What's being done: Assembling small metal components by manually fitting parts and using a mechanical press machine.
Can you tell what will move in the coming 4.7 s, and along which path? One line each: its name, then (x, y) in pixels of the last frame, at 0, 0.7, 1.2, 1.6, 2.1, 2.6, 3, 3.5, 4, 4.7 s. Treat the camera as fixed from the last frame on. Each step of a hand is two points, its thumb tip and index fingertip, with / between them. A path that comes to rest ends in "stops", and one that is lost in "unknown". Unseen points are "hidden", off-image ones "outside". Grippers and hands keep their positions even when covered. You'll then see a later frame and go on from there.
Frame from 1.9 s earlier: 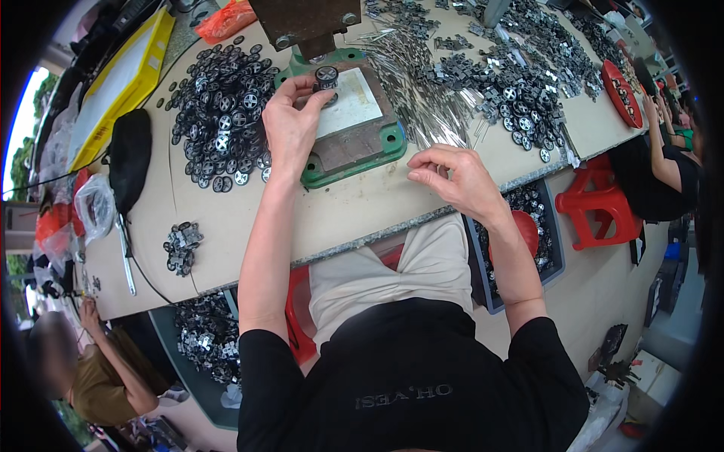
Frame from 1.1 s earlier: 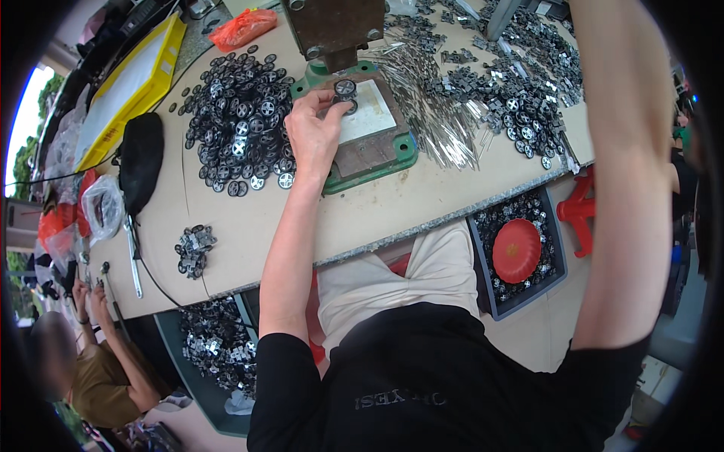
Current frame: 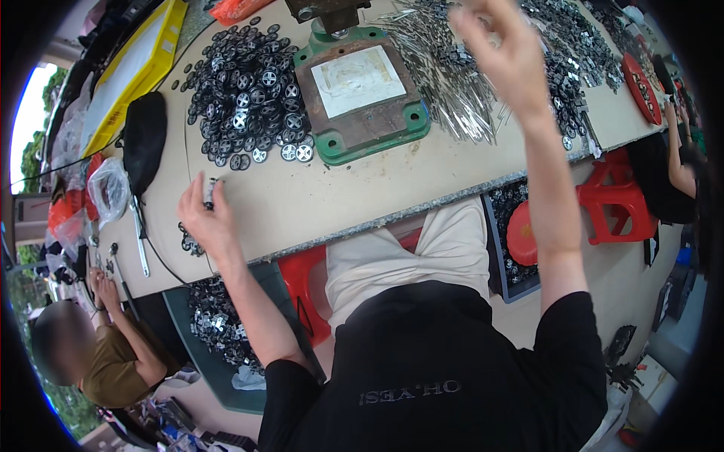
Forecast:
black and silver wheel: (240, 162) (323, 162) (393, 169) (396, 171) (397, 169) (395, 165) (398, 168) (400, 175) (402, 178) (406, 188)
thin metal axle: hidden hidden (430, 132) (402, 160) (405, 162) (409, 155) (412, 158) (418, 163) (422, 163) (429, 181)
small gray chassis: hidden hidden hidden hidden hidden (452, 53) (449, 113) (449, 132) (452, 147) (460, 177)
left hand: (216, 184)/(200, 175) (329, 162)/(328, 156) (386, 166)/(393, 149) (389, 170)/(397, 151) (389, 170)/(399, 150) (386, 165)/(396, 146) (392, 168)/(400, 150) (396, 177)/(401, 156) (398, 178)/(403, 158) (399, 185)/(409, 169)
right hand: (460, 18)/outside (444, 105)/(450, 106) (438, 134)/(429, 129) (410, 159)/(408, 148) (413, 166)/(408, 156) (454, 64)/(448, 41) (453, 126)/(447, 101) (456, 137)/(439, 126) (455, 152)/(441, 141) (468, 174)/(449, 164)

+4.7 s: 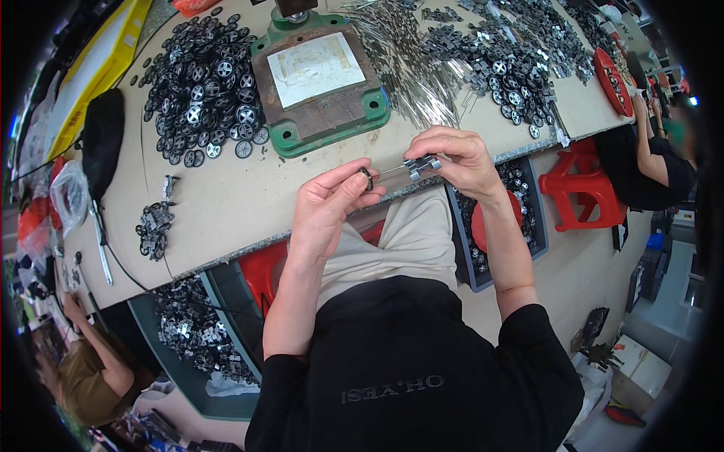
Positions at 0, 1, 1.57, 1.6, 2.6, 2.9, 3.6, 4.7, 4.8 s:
small gray chassis: (422, 166) (419, 169) (417, 170) (417, 170) (404, 158) (404, 160) (375, 170) hidden hidden
left hand: (357, 176)/(367, 160) (357, 177)/(367, 163) (363, 178)/(368, 161) (363, 178)/(368, 161) (364, 185)/(364, 164) (370, 186)/(365, 162) (356, 176)/(364, 155) unknown
right hand: (431, 162)/(410, 153) (423, 174)/(407, 154) (409, 189)/(402, 143) (409, 191)/(401, 145) (409, 170)/(406, 161) (408, 174)/(404, 164) (482, 107)/(482, 98) (495, 82)/(502, 80) (493, 83)/(500, 81)

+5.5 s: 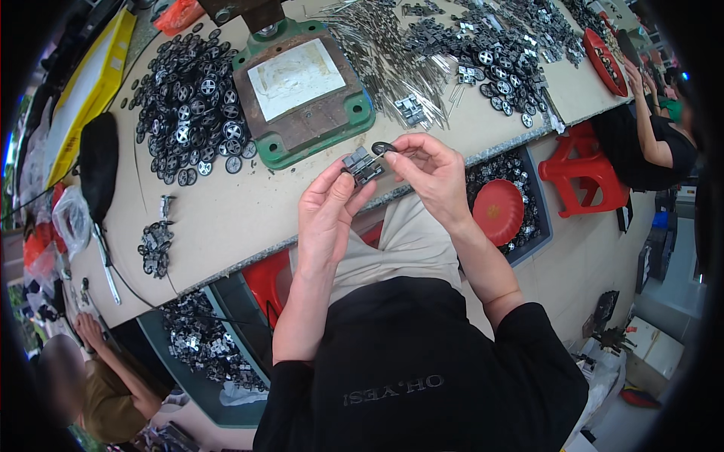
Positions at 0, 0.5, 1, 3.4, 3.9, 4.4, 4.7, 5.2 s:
black and silver wheel: hidden (354, 181) (359, 184) (294, 72) (154, 159) hidden hidden hidden
small gray chassis: hidden (369, 170) (374, 177) (279, 63) (158, 154) (104, 235) stops
black and silver wheel: (384, 148) (394, 159) (397, 166) (289, 56) (170, 147) hidden hidden hidden
black and silver wheel: hidden hidden hidden hidden hidden (236, 163) (234, 168) (275, 187)
right hand: (391, 156)/(391, 146) (403, 169)/(398, 146) (398, 181)/(383, 162) unknown

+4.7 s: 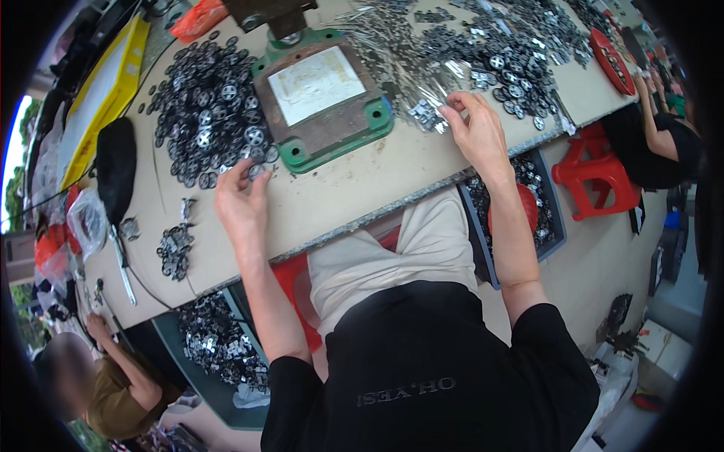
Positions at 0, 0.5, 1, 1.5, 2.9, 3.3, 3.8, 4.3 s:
black and silver wheel: (256, 172) (297, 190) (359, 188) (363, 189) (358, 184) stops
thin metal axle: hidden (446, 114) (401, 149) (367, 178) hidden (368, 180) (384, 173) (382, 171)
small gray chassis: (482, 79) (482, 79) (482, 79) (482, 79) (482, 79) (483, 83) (440, 116) (405, 145)
left hand: (263, 175)/(248, 163) (305, 193)/(300, 172) (354, 187)/(362, 164) (357, 189)/(366, 165) (347, 187)/(355, 162) (351, 189)/(357, 163) (363, 187)/(366, 163) (364, 186)/(362, 164)
right hand: (444, 112)/(454, 102) (454, 104)/(456, 106) (411, 138)/(402, 135) (377, 173)/(371, 168) (493, 68)/(503, 53) (476, 94)/(493, 87) (449, 123)/(435, 119) (413, 154)/(399, 157)

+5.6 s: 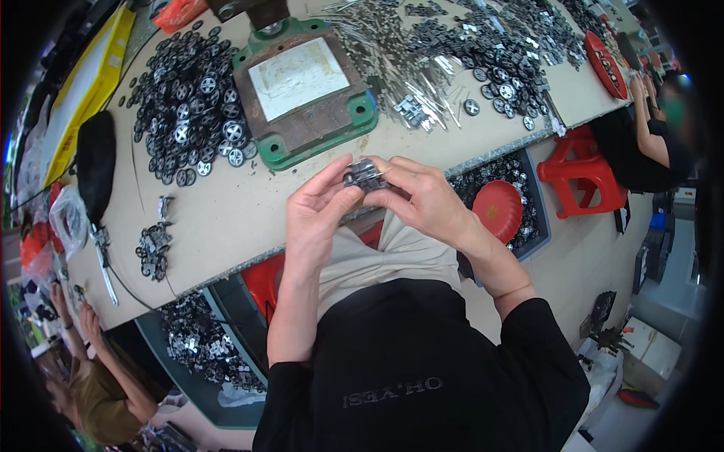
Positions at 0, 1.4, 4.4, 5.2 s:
black and silver wheel: (350, 180) (355, 189) hidden (154, 202)
small gray chassis: (365, 174) (371, 183) (161, 199) (163, 202)
black and silver wheel: (471, 107) (395, 172) (174, 200) (173, 200)
left hand: (355, 190)/(347, 157) (363, 198)/(357, 170) (166, 187)/(153, 182) (306, 175)/(314, 165)
right hand: (378, 190)/(373, 164) (400, 186)/(386, 163) outside (439, 100)/(442, 96)

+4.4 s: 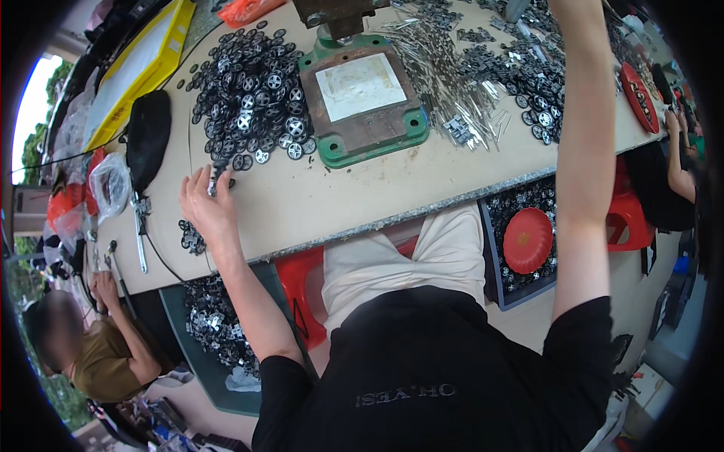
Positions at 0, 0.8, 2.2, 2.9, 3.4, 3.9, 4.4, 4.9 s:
black and silver wheel: hidden (363, 180) hidden (404, 177) (404, 179) (408, 181) (401, 174) (404, 175)
thin metal axle: hidden hidden (487, 130) (432, 146) (409, 173) (415, 176) (415, 165) (424, 165)
small gray chassis: (457, 129) (457, 129) (457, 129) (457, 129) (457, 129) (457, 129) (457, 129) (454, 145)
left hand: (220, 171)/(208, 165) (357, 175)/(365, 167) unknown
right hand: outside (478, 120)/(480, 116) (489, 126)/(497, 125) (442, 143)/(435, 136) (419, 178)/(416, 169) (423, 180)/(426, 173) (455, 135)/(461, 116) (445, 160)/(447, 142)

